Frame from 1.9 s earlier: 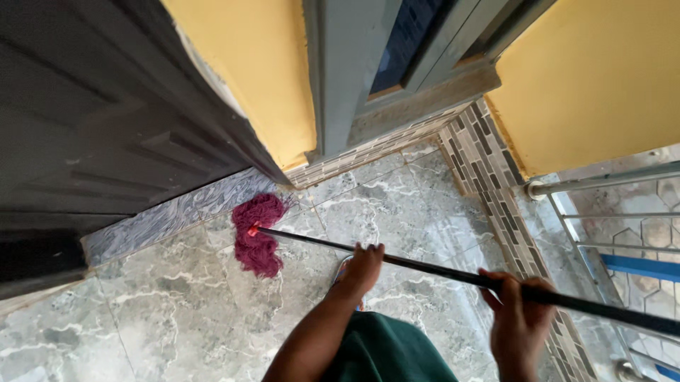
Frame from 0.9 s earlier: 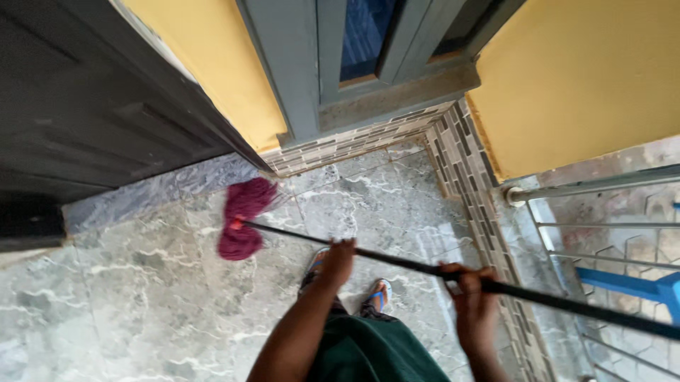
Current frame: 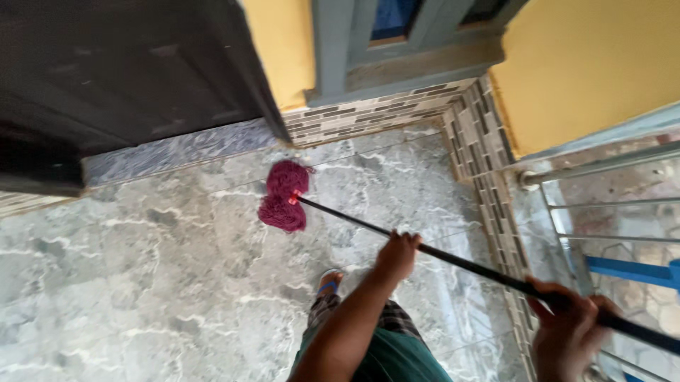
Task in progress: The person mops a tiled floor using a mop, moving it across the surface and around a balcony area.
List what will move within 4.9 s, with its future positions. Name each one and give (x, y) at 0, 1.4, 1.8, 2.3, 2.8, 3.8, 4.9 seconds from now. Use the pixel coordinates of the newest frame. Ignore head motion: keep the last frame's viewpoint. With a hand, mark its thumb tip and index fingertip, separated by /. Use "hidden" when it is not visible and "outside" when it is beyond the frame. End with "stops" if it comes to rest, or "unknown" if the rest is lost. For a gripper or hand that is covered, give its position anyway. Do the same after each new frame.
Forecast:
mop with maroon string head and black handle: (436, 253) (392, 296) (352, 322) (398, 334) (272, 354) (344, 321) (353, 248)
left hand: (412, 249)/(417, 239) (376, 302)/(373, 285) (336, 319)/(332, 296) (389, 328)/(381, 317) (271, 343)/(265, 324) (327, 310)/(325, 292) (343, 244)/(334, 238)
right hand: (594, 304)/(580, 302) (519, 302)/(510, 307) (438, 339)/(437, 338) (527, 352)/(532, 363) outside/(334, 379) (437, 364)/(431, 356) (446, 274)/(441, 271)

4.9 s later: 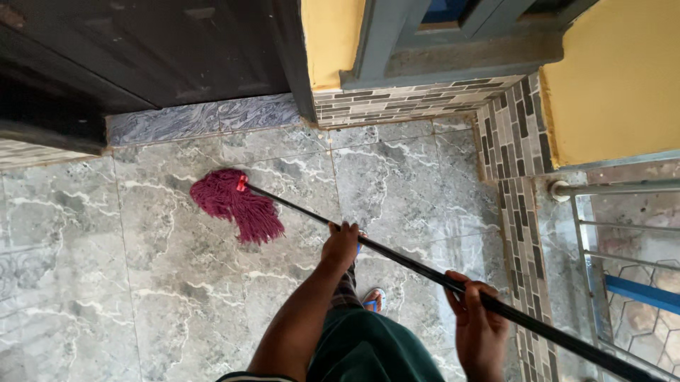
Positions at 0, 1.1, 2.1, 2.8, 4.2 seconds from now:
mop with maroon string head and black handle: (375, 246) (412, 231) (492, 283) (563, 340) (562, 280)
left hand: (362, 237)/(354, 231) (384, 224)/(386, 219) (453, 272)/(463, 251) (522, 313)/(533, 307) (516, 250)/(525, 251)
right hand: (475, 291)/(469, 287) (523, 288)/(510, 277) outside/(603, 377) outside outside

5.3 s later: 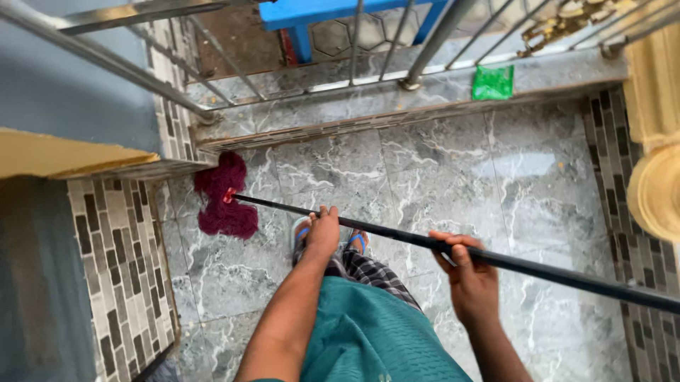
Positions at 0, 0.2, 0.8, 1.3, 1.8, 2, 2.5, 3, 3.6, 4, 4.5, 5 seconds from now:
mop with maroon string head and black handle: (357, 225) (393, 220) (435, 191) (418, 184) (480, 170) (446, 170) (527, 185) (515, 179) (588, 174) (539, 165) (561, 157) (662, 137)
left hand: (335, 224)/(335, 211) (366, 222)/(367, 205) (412, 197)/(413, 190) (390, 197)/(395, 187) (451, 179)/(453, 174) (415, 182)/(416, 177) (486, 190)/(487, 182) (471, 189)/(471, 179) (538, 180)/(538, 171) (497, 173)/(496, 170) (512, 169)/(513, 161) (606, 146)/(604, 143)
right hand: (461, 247)/(453, 241) (525, 251)/(513, 245) (605, 223)/(596, 229) (577, 203)/(570, 198) outside/(671, 192) (623, 170)/(604, 177) outside (672, 171)/(668, 173) outside outside outside outside

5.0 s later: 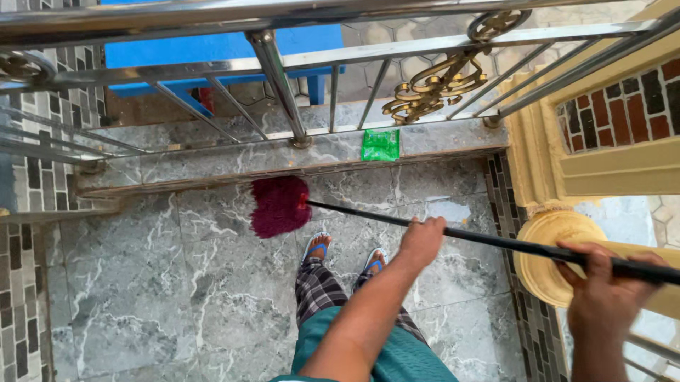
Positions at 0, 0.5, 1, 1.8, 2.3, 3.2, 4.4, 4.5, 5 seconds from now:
mop with maroon string head and black handle: (460, 235) (400, 255) (468, 257) (369, 316) (367, 315) outside outside outside outside
left hand: (436, 232)/(436, 228) (385, 257)/(378, 244) (446, 253)/(444, 247) (352, 301)/(355, 290) (352, 300)/(355, 290) outside/(417, 379) outside/(296, 378) outside (279, 373)/(274, 365)
right hand: (592, 252)/(621, 258) (496, 268)/(512, 265) (609, 275)/(633, 283) (459, 361)/(475, 366) (459, 359)/(472, 358) outside outside outside outside

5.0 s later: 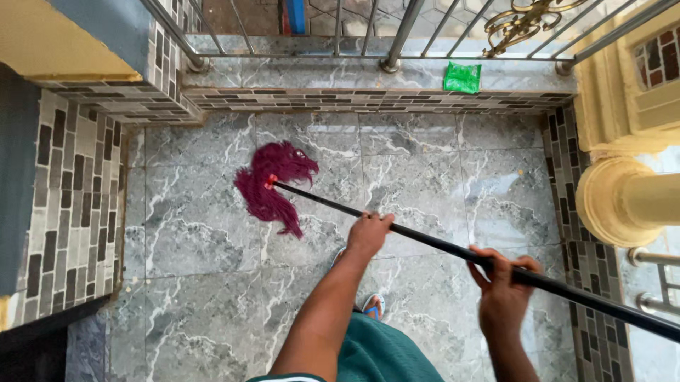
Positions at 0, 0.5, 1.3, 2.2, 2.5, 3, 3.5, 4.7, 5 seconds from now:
mop with maroon string head and black handle: (407, 232) (433, 310) (416, 261) (449, 296) (534, 296) (560, 317) (465, 291) (550, 237) (617, 251)
left hand: (391, 230)/(387, 223) (407, 302)/(404, 293) (386, 248)/(389, 243) (414, 290)/(415, 284) (494, 286)/(495, 281) (522, 305)/(524, 302) (425, 280)/(423, 273) (500, 233)/(499, 221) (568, 244)/(570, 239)
right hand: (506, 262)/(516, 263) (540, 335)/(556, 338) (537, 304)/(532, 298) (563, 294)/(560, 293) outside outside (587, 331)/(573, 323) outside outside

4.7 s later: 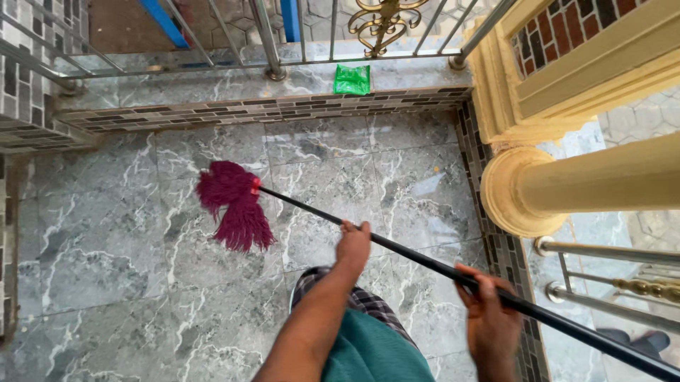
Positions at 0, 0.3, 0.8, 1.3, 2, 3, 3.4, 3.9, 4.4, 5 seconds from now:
mop with maroon string head and black handle: (387, 243) (452, 251) (399, 212) (399, 164) (447, 148) (522, 189) (554, 176) (452, 171) (512, 187) (565, 266)
left hand: (362, 240)/(362, 228) (424, 245)/(428, 240) (377, 209)/(381, 204) (376, 168)/(380, 164) (424, 158)/(427, 159) (480, 191)/(482, 185) (516, 182)/(518, 176) (417, 176)/(421, 171) (460, 188)/(464, 184) (518, 251)/(523, 250)
right hand: (487, 282)/(482, 278) (594, 302)/(585, 304) (503, 239)/(496, 232) (508, 181)/(504, 177) (581, 148)/(571, 159) (679, 239)/(661, 240) outside (563, 202)/(568, 206) (648, 237)/(649, 239) outside

